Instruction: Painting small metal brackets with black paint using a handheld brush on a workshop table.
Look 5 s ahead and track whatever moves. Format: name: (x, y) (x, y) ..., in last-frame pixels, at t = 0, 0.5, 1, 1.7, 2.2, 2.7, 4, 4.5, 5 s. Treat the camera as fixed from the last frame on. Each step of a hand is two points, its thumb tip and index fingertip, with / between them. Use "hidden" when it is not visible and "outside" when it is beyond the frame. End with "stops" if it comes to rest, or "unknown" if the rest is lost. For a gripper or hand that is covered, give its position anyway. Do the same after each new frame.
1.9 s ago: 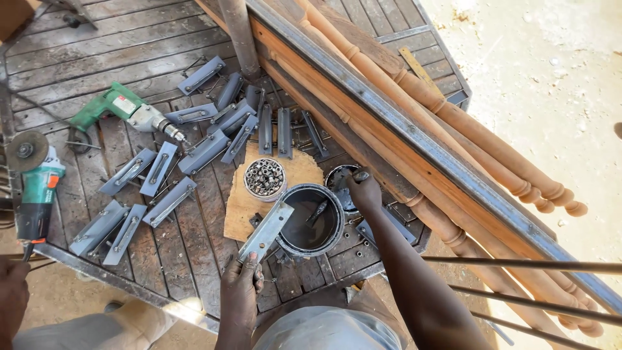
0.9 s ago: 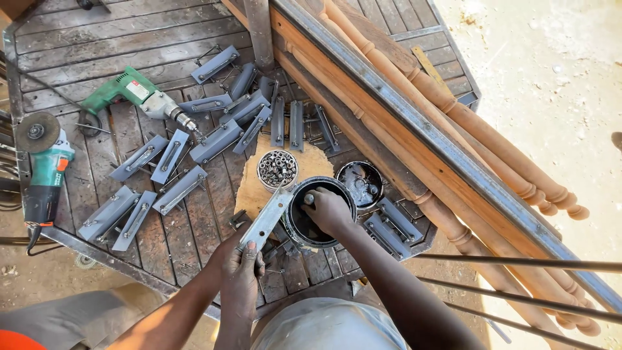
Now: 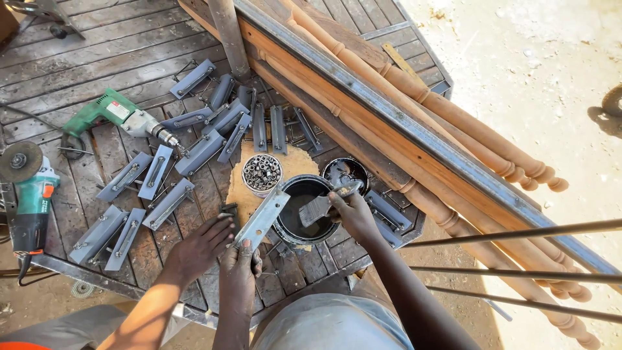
metal angle bracket with holes: (260, 221) (272, 217) (270, 218) (275, 217) (274, 217) (275, 216) (269, 215) (265, 211) (286, 226)
flat paintbrush: (328, 203) (333, 201) (320, 196) (338, 174) (338, 176) (339, 179) (343, 184) (321, 190) (306, 205)
left hand: (222, 250)/(232, 229) (183, 273)/(201, 258) (250, 230)/(262, 232) (250, 233)/(263, 236) (247, 234)/(258, 230) (250, 234)/(259, 231) (256, 242)/(257, 246) (254, 237)/(265, 242) (274, 241)/(285, 245)
right hand: (332, 193)/(331, 197) (333, 192)/(336, 195) (317, 188)/(321, 193) (341, 165)/(339, 170) (338, 167)/(338, 170) (340, 168)/(339, 170) (347, 175)/(342, 179) (328, 195)/(328, 189) (313, 207)/(307, 195)

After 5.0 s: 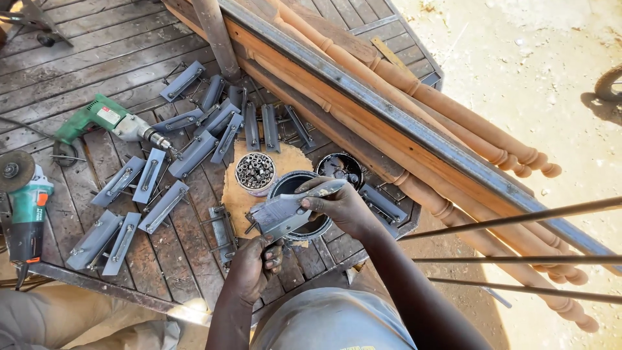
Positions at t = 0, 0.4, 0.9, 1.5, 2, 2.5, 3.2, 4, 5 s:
metal angle bracket with holes: (280, 225) (279, 225) (281, 214) (288, 216) (281, 214) (275, 212) (275, 215) (272, 224) (275, 220)
flat paintbrush: (296, 202) (293, 206) (327, 181) (325, 183) (333, 177) (338, 171) (319, 184) (286, 212) (291, 204)
left hand: (269, 240)/(279, 243) (268, 236)/(280, 239) (259, 237)/(271, 241) (261, 240)/(267, 241) (256, 239)/(267, 242) (251, 239)/(263, 242) (255, 238)/(264, 242) (267, 234)/(264, 228) (263, 233)/(265, 235)
right hand: (303, 204)/(298, 193) (297, 207)/(293, 198) (328, 182)/(328, 181) (325, 184)/(323, 177) (335, 178)/(332, 172) (338, 172)/(337, 169) (323, 190)/(320, 178) (286, 222)/(280, 211) (292, 207)/(290, 198)

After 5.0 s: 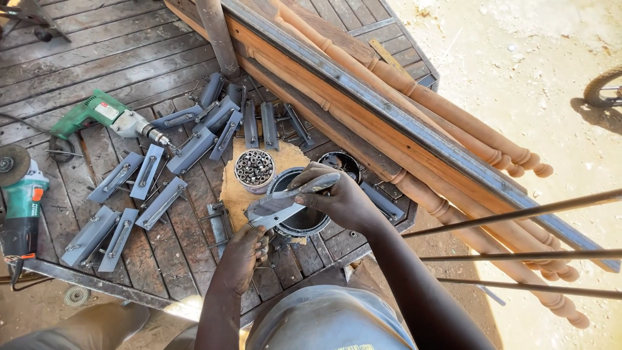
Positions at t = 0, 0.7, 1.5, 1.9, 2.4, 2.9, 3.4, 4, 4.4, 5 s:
metal angle bracket with holes: (275, 215) (272, 214) (277, 208) (262, 214) (269, 233) (266, 225) (277, 218) (280, 217) (280, 213) (275, 214)
flat paintbrush: (294, 195) (313, 183) (320, 167) (330, 181) (294, 189) (324, 184) (329, 188) (325, 187) (326, 181) (333, 173)
left hand: (263, 228)/(265, 230) (259, 232)/(267, 226) (255, 235)/(257, 232) (250, 200)/(246, 208) (199, 189)/(194, 194) (236, 254)/(228, 241) (248, 243)/(243, 223) (259, 235)/(253, 216) (248, 242)/(246, 215) (240, 241)/(236, 223)
right hand: (295, 197)/(292, 189) (315, 170)/(316, 176) (324, 165)/(321, 163) (328, 179)/(333, 177) (291, 195)/(293, 189) (328, 176)/(329, 182) (342, 179)/(339, 180) (337, 177)/(335, 180) (332, 174)/(328, 176) (343, 164)/(343, 165)

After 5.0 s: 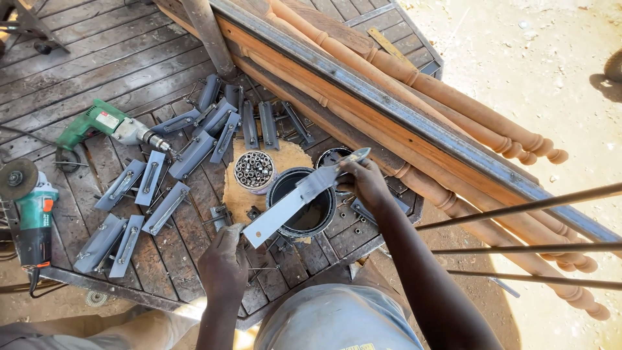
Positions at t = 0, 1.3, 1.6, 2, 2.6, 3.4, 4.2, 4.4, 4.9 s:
metal angle bracket with holes: (274, 219) (271, 216) (279, 224) (273, 228) (285, 224) (279, 241) (267, 250) (268, 255) (262, 254)
flat paintbrush: (331, 174) (327, 186) (347, 173) (301, 207) (361, 175) (336, 188) (328, 196) (325, 198) (298, 217)
left hand: (240, 247)/(235, 229) (220, 168)/(232, 165) (210, 162)/(219, 162) (253, 240)/(253, 234) (251, 244)/(246, 230) (250, 258)/(246, 234) (243, 263)/(242, 252) (249, 271)/(247, 277) (247, 260)/(255, 262)
right hand: (341, 165)/(341, 165) (341, 173)/(338, 170) (355, 167)/(354, 167) (313, 199)/(307, 196) (371, 169)/(368, 169) (350, 175)/(347, 178) (338, 183)/(334, 188) (336, 184)/(333, 189) (310, 203)/(304, 203)

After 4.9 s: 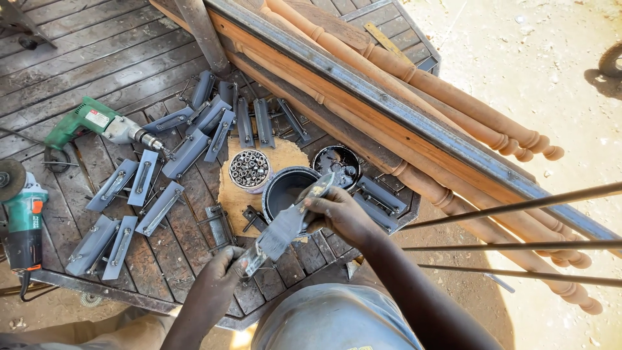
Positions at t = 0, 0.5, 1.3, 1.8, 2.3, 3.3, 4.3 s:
metal angle bracket with holes: (259, 254) (254, 226) (260, 202) (264, 198) (247, 201) (265, 207) (267, 206)
flat paintbrush: (294, 216) (298, 192) (326, 153) (334, 149) (304, 183) (304, 188) (333, 165)
left hand: (243, 261)/(252, 263) (234, 240)/(244, 243) (232, 220)/(241, 217) (230, 217)/(239, 216) (217, 221)/(227, 222) (243, 214)/(251, 218) (236, 216)/(247, 219)
right hand: (307, 202)/(301, 202) (309, 187)/(302, 184) (331, 150)/(328, 152) (341, 145)/(337, 142) (303, 185)/(302, 182) (315, 183)/(311, 179) (338, 159)/(336, 160)

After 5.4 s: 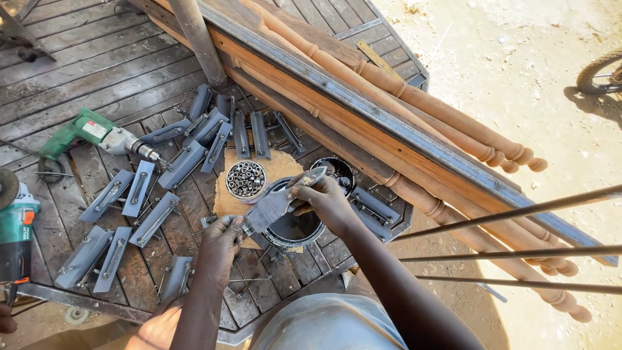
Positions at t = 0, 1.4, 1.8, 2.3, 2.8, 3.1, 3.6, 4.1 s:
metal angle bracket with holes: (260, 215) (265, 201) (266, 206) (270, 205) (274, 212) (275, 215) (273, 216) (257, 216)
flat paintbrush: (285, 198) (291, 215) (338, 153) (323, 179) (349, 173) (309, 204) (358, 157) (336, 186)
left hand: (240, 220)/(246, 222) (214, 182)/(213, 184) (245, 185)/(249, 191) (244, 187)/(243, 187) (246, 233)/(253, 238) (248, 235)/(257, 236) (240, 237)/(247, 235) (234, 243)/(236, 230)
right hand: (294, 190)/(291, 190) (296, 214)/(291, 205) (344, 155)/(341, 147) (330, 178)/(327, 169) (356, 173)/(353, 167) (323, 199)/(318, 191) (366, 157)/(362, 153) (350, 180)/(348, 179)

